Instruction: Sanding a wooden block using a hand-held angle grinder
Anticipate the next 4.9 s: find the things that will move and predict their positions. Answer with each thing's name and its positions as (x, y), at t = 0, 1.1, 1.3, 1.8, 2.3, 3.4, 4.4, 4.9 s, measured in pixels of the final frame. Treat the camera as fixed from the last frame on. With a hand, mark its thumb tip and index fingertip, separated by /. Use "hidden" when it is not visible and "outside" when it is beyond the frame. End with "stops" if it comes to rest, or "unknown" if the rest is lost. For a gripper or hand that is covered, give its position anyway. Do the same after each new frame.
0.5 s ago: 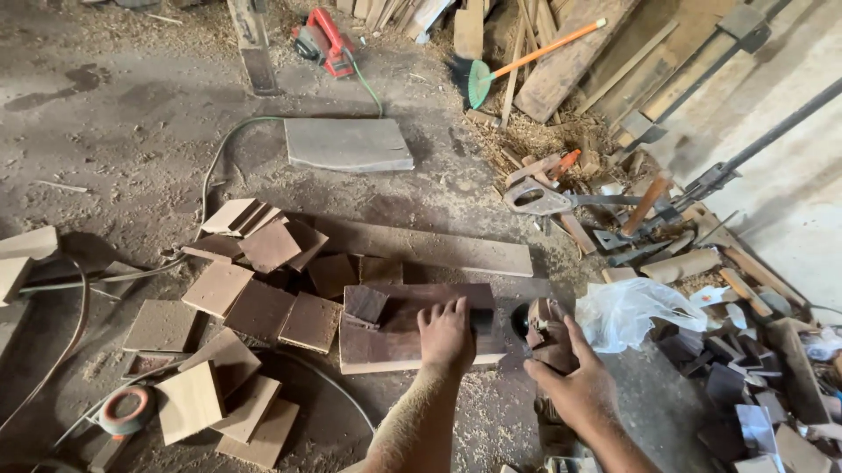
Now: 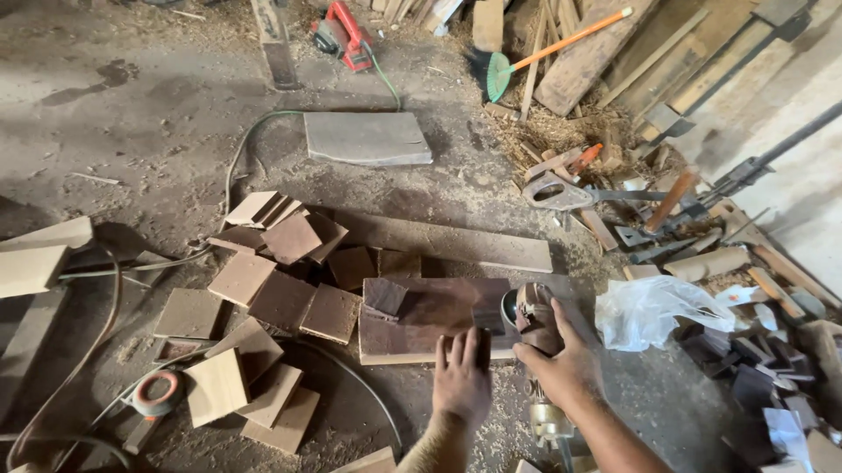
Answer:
hand-held angle grinder: (541, 338) (523, 333) (508, 332) (517, 335) (504, 333) (558, 333) (526, 334) (504, 334)
left hand: (483, 365)/(483, 325) (486, 379)/(486, 337) (493, 378)/(489, 339) (490, 379)/(486, 338) (491, 381)/(489, 342) (508, 341)/(473, 311) (513, 380)/(490, 335) (495, 389)/(491, 340)
right hand: (517, 351)/(560, 303) (501, 345)/(538, 296) (488, 346)/(522, 295) (500, 355)/(529, 299) (483, 349)/(514, 296) (535, 348)/(577, 300) (508, 349)/(541, 298) (485, 349)/(516, 295)

